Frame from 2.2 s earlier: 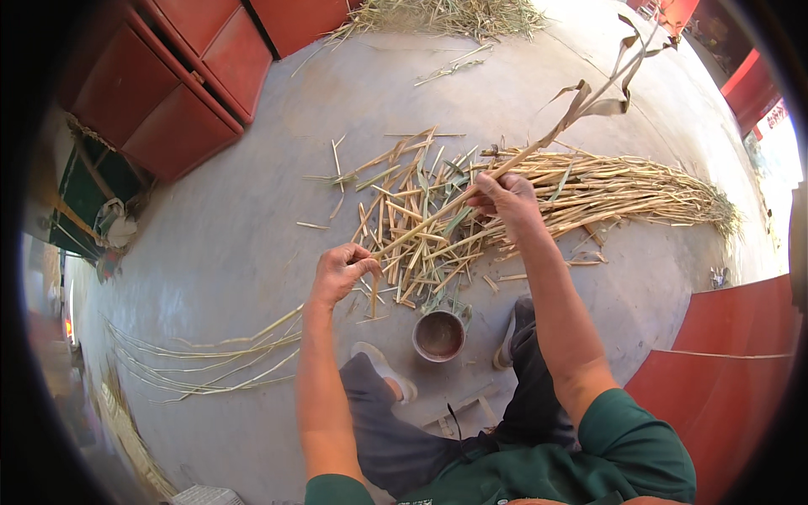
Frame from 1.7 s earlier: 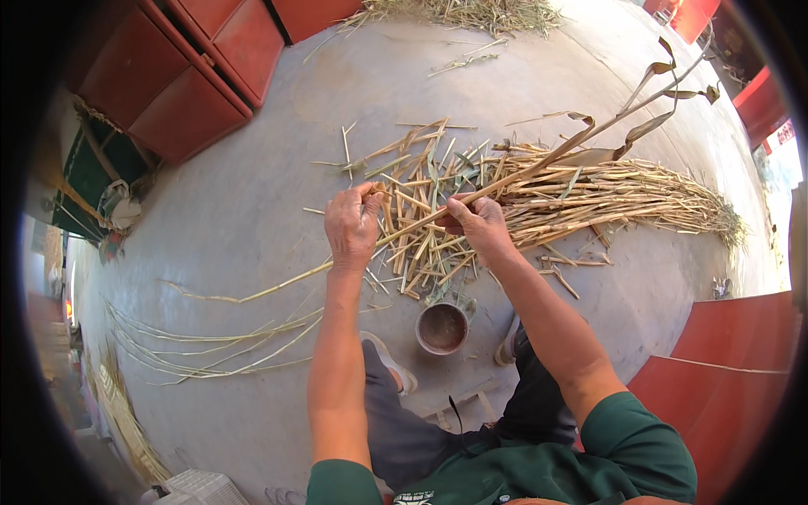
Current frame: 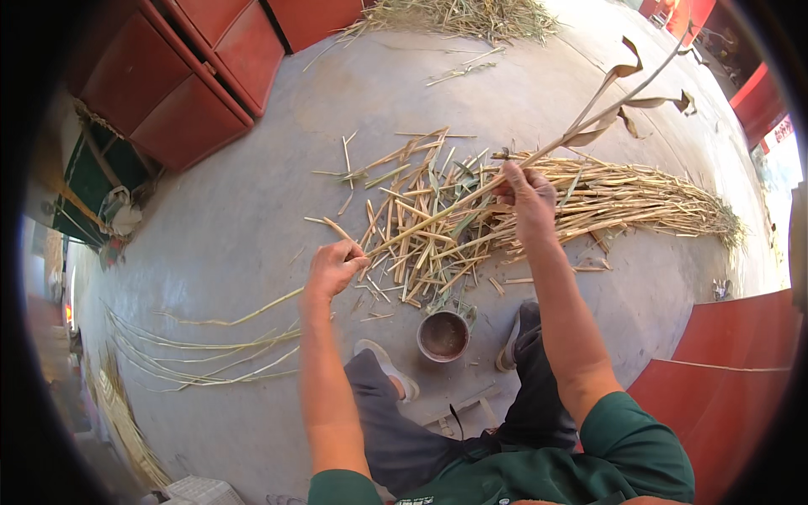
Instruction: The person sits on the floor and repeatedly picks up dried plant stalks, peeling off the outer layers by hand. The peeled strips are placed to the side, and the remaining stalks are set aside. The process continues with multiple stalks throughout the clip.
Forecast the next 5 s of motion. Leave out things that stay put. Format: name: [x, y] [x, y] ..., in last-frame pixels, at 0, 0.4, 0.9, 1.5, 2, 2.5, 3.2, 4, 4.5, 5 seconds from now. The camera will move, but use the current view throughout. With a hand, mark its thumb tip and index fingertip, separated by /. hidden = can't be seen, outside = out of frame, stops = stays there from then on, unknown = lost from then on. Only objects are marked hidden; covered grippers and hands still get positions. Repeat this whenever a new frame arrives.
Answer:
thin leafy reed stalk: [429, 222] [423, 227] [415, 230] [412, 235] [402, 240] [395, 244] [378, 247] [378, 255] [393, 244] [381, 254]
left hand: [369, 259]/[362, 256] [397, 247]/[392, 244] [386, 249]/[383, 249] [382, 260]/[378, 256] [373, 260]/[369, 261] [369, 264]/[363, 263] [367, 262]/[363, 262] [369, 265]/[363, 262] [378, 252]/[375, 255] [369, 265]/[364, 265]
right hand: [499, 169]/[495, 180] [487, 173]/[485, 187] [458, 194]/[452, 195] [508, 167]/[504, 175] [497, 168]/[491, 173] [477, 179]/[476, 185] [477, 179]/[469, 175] [486, 172]/[483, 177] [441, 204]/[431, 206] [475, 179]/[473, 190]

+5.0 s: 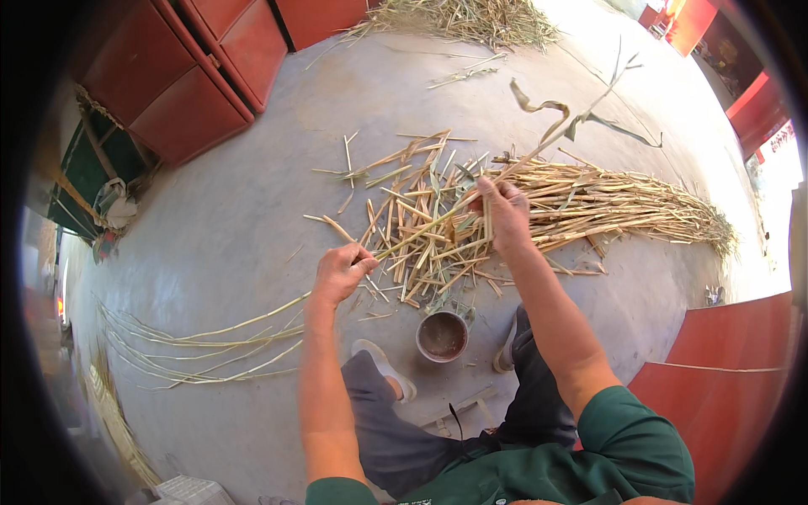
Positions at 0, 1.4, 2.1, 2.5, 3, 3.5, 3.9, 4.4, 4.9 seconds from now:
thin leafy reed stalk: [385, 251] [389, 256] [381, 267] [380, 260] [363, 270] [368, 267] [375, 267] [380, 260] [361, 270]
left hand: [372, 263]/[367, 263] [392, 258]/[386, 257] [382, 268]/[379, 267] [381, 263]/[377, 264] [357, 279]/[353, 279] [361, 277]/[356, 274] [377, 271]/[372, 271] [385, 260]/[380, 262] [359, 275]/[354, 275]
right hand: [481, 180]/[478, 190] [452, 201]/[450, 210] [507, 169]/[499, 176] [448, 201]/[444, 204] [501, 172]/[495, 178] [469, 186]/[469, 195] [491, 174]/[491, 185] [448, 203]/[442, 207] [521, 166]/[518, 173]

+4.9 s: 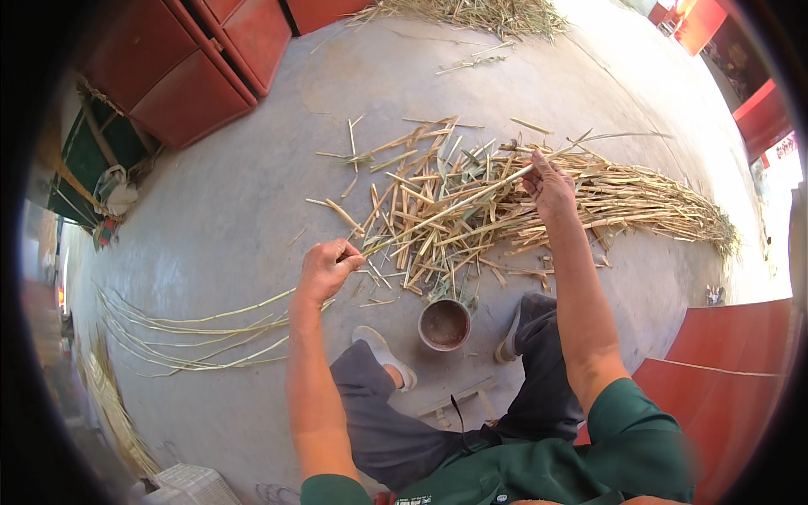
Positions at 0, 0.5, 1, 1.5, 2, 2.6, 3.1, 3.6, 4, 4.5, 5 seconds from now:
thin leafy reed stalk: [365, 255] [370, 254] [380, 254] [380, 259] [378, 257] [351, 263] [348, 264] [337, 277] [336, 279] [336, 280] [309, 295]
left hand: [363, 260]/[357, 260] [368, 259]/[363, 259] [397, 249]/[393, 246] [403, 253]/[396, 252] [399, 250]/[391, 250] [368, 258]/[360, 258] [365, 260]/[358, 260] [353, 272]/[345, 272] [356, 272]/[349, 270] [360, 274]/[354, 271] [369, 270]/[359, 267]
right hand: [532, 155]/[528, 162] [471, 177]/[470, 188] [495, 163]/[493, 172] [429, 223]/[431, 224] [445, 203]/[439, 207] [511, 161]/[509, 170] [449, 191]/[444, 195] [498, 164]/[493, 169] [460, 184]/[458, 196] [438, 212]/[440, 208] [451, 202]/[449, 200]

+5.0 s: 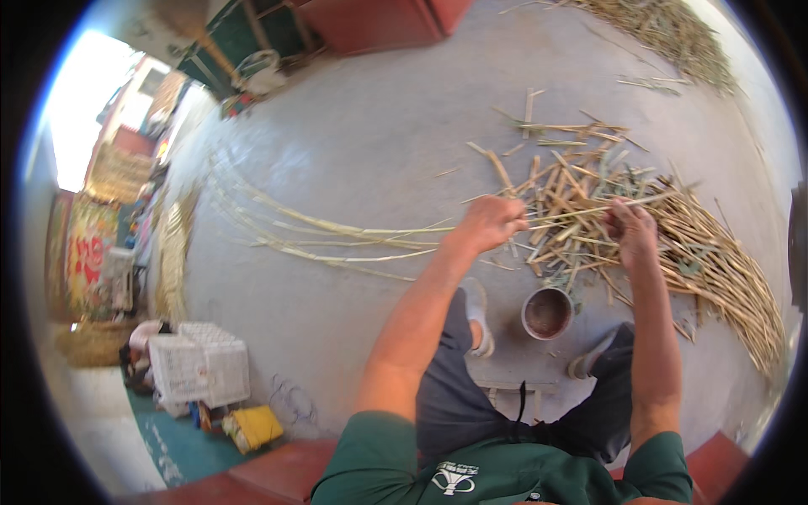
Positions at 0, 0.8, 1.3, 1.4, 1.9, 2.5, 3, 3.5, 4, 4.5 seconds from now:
thin leafy reed stalk: [442, 230] [367, 230] [351, 218] [344, 207] [353, 202] [361, 208] stops
thin peeled reed tip sheath: hidden [572, 225] [559, 227] [554, 229] hidden hidden hidden hidden hidden hidden
handful of dry reed peelings: hidden hidden hidden hidden hidden [658, 250] [587, 240] [604, 127] [611, 148] [611, 148]
left hand: [524, 228]/[515, 222] [450, 235]/[443, 231] [404, 222]/[393, 220] [398, 221]/[388, 220] [423, 221]/[410, 222] [456, 228]/[443, 224] [480, 238]/[470, 231] [485, 253]/[481, 243] [505, 281]/[506, 269] [527, 313]/[530, 303]
right hand: [615, 202]/[612, 200] [566, 255]/[562, 245] [559, 264]/[556, 255] [555, 267]/[553, 259] [615, 136]/[582, 129] [543, 320]/[507, 272] [602, 248]/[609, 255] [601, 140]/[600, 140] [673, 253]/[678, 257] [670, 271]/[674, 271]

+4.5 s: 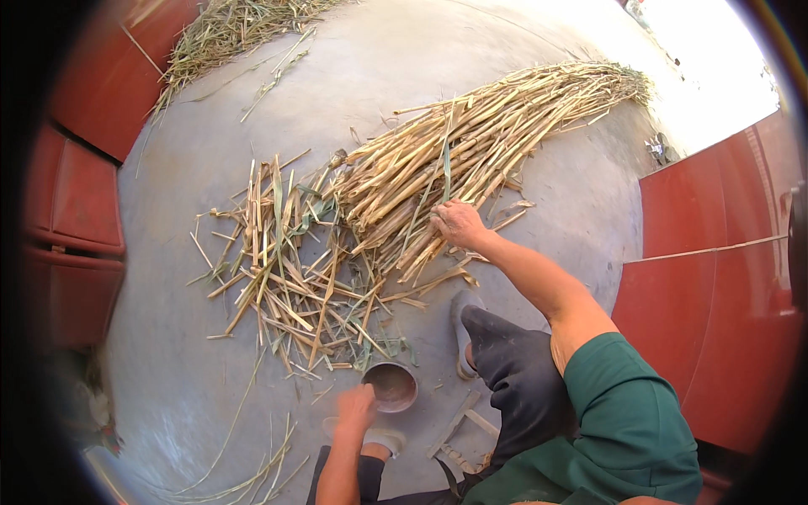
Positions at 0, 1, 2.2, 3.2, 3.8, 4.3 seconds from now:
thick yellow reed stalk: hidden hidden hidden hidden [415, 197] [334, 326]
left hand: [376, 403]/[369, 396] [394, 394]/[392, 382] [396, 393]/[393, 384] [407, 384]/[397, 383] [323, 369]/[296, 341] [202, 430]/[198, 415]
right hand: [434, 222]/[437, 214] [426, 169]/[425, 166] [423, 176]/[413, 167] [436, 189]/[431, 179] [319, 279]/[322, 267] [344, 310]/[351, 292]

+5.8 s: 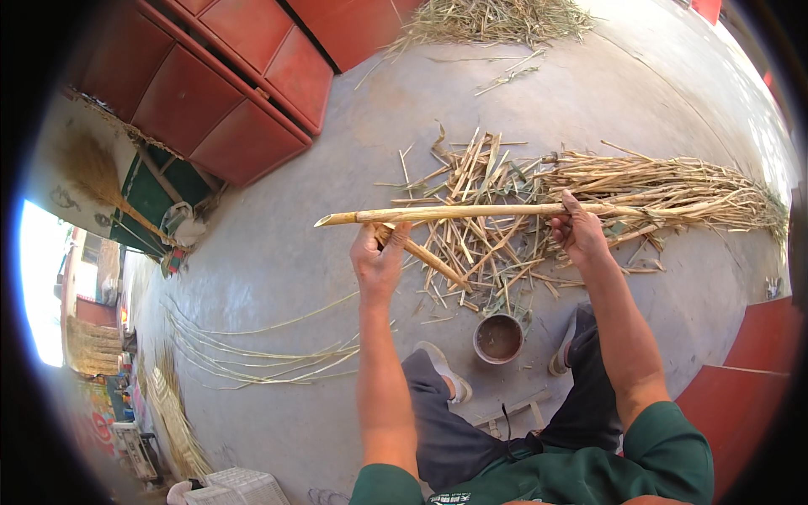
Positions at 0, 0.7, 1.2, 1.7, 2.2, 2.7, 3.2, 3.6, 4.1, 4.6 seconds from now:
thick yellow reed stalk: [537, 210] [531, 209] [517, 201] [496, 224] [474, 216] [495, 241] [487, 249] [496, 233] [486, 238] [474, 242]
dry tan reed sheath: hidden [554, 206] [502, 244] hidden hidden hidden hidden hidden hidden hidden
dry tan reed sheath: hidden hidden hidden hidden [543, 200] [483, 245] [429, 179] hidden hidden hidden
left hand: [406, 221]/[396, 224] [424, 209]/[414, 208] [386, 203]/[374, 201] [268, 245]/[275, 248] [266, 261]/[285, 259] [470, 257]/[453, 242] [432, 220]/[408, 217] [470, 251]/[458, 242] [466, 263]/[460, 250] [464, 250]/[460, 247]
right hand: [566, 192]/[560, 207] [533, 199]/[523, 206] [486, 246]/[479, 259] [573, 192]/[563, 205] [567, 190]/[566, 196] [506, 235]/[501, 224] [540, 217]/[531, 225] [556, 200]/[549, 205] [567, 195]/[558, 198] [562, 204]/[557, 198]

